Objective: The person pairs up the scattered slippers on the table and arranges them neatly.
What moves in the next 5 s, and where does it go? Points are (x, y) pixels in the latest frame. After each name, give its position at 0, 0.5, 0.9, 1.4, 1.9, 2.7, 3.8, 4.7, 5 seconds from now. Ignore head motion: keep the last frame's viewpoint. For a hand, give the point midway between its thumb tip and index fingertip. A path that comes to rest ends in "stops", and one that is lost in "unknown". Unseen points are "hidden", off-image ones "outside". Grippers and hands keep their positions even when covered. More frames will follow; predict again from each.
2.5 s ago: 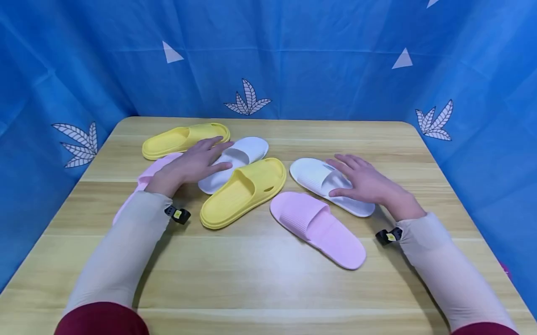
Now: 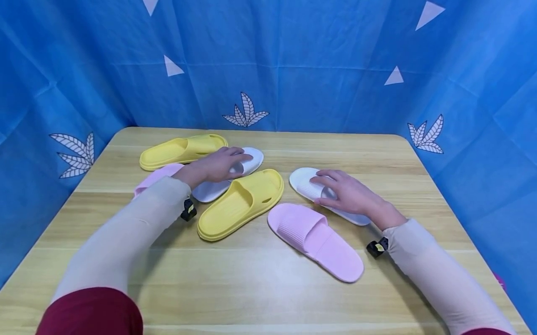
white slipper: (229, 174) (229, 174) (229, 173) (230, 168) (236, 162) (253, 152) (293, 156) (308, 164) (312, 167)
white slipper: (331, 196) (334, 191) (336, 188) (339, 186) (348, 183) (360, 180) stops
left hand: (245, 166) (245, 167) (245, 166) (246, 161) (252, 155) (269, 146) (311, 149) (321, 149) (324, 153)
right hand: (311, 192) (316, 187) (318, 185) (322, 181) (331, 174) (344, 166) (349, 162) stops

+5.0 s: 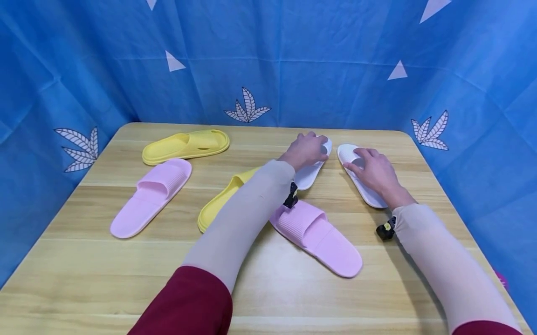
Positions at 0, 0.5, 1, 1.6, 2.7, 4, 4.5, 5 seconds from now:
white slipper: (312, 163) (321, 171) (331, 176) (338, 181) stops
white slipper: (363, 176) (366, 177) (367, 177) (374, 183) stops
left hand: (325, 149) (330, 154) (337, 161) (344, 168) (340, 164) (309, 163) (288, 175) (271, 185)
right hand: (348, 158) (350, 158) (354, 157) (361, 161) (358, 165) (358, 164) (357, 164) (351, 166)

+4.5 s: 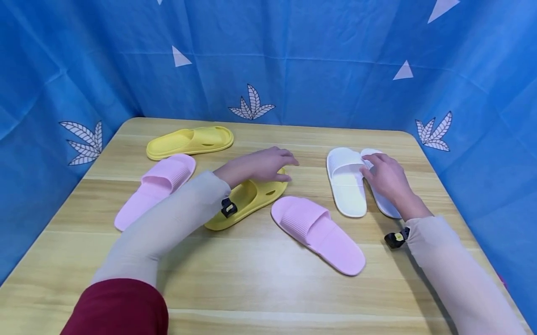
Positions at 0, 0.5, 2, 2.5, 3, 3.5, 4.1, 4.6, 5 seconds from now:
left hand: (292, 172) (276, 182) (252, 191) (237, 182) (218, 167) (208, 153) (203, 142) (202, 138) (205, 136)
right hand: (361, 163) (355, 165) (288, 185) (264, 184) (254, 183) (250, 184) stops

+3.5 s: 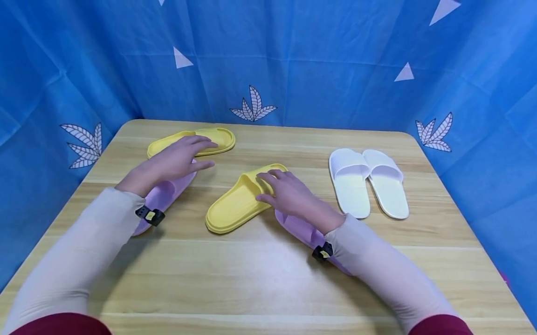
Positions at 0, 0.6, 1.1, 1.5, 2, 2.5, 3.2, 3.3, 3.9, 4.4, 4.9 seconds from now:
yellow slipper: (248, 198) (248, 198) (248, 198) (245, 202) (242, 204) (242, 205) (252, 211) (252, 211) (252, 211) (254, 211) (256, 209)
left hand: (211, 155) (206, 144) (205, 140) (207, 138) (205, 136) (204, 138) (199, 142) (199, 142) (197, 143) (199, 139) (200, 137)
right hand: (254, 186) (252, 185) (252, 184) (250, 186) (246, 188) (244, 188) (235, 193) (232, 193) (228, 193) (232, 191) (233, 189)

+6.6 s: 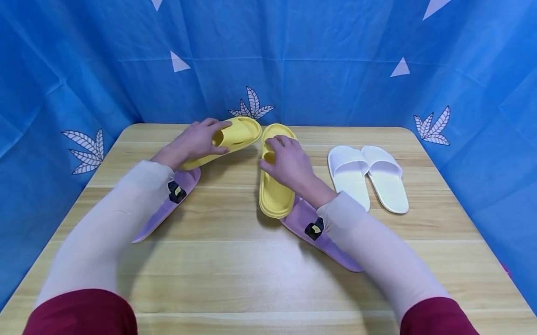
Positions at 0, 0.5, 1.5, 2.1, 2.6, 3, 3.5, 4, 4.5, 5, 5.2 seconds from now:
yellow slipper: (279, 171) (288, 163) (306, 158) (314, 162) (315, 169) (312, 173) (312, 174) (313, 175) stops
yellow slipper: (220, 142) (231, 145) (252, 150) (264, 154) (267, 157) (267, 161) (267, 166) (276, 172) (278, 173) (282, 173) (283, 173)
left hand: (225, 136) (236, 138) (258, 141) (270, 143) (272, 146) (274, 148) (272, 152) (277, 156) (283, 160) unknown
right hand: (260, 151) (270, 144) (290, 141) (297, 146) (296, 153) (294, 157) (295, 159) (298, 160) (299, 161) (304, 159) (305, 160)

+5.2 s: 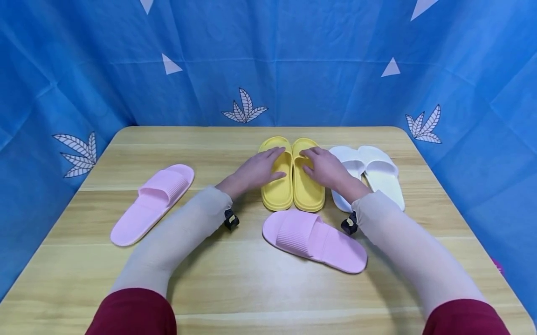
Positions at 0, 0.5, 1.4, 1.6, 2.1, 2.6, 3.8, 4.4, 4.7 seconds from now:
left hand: (282, 160) (280, 160) (273, 169) (268, 171) unknown
right hand: (298, 160) (299, 163) (298, 168) (298, 171) (300, 183) (299, 197) (291, 236) (292, 241) (291, 244)

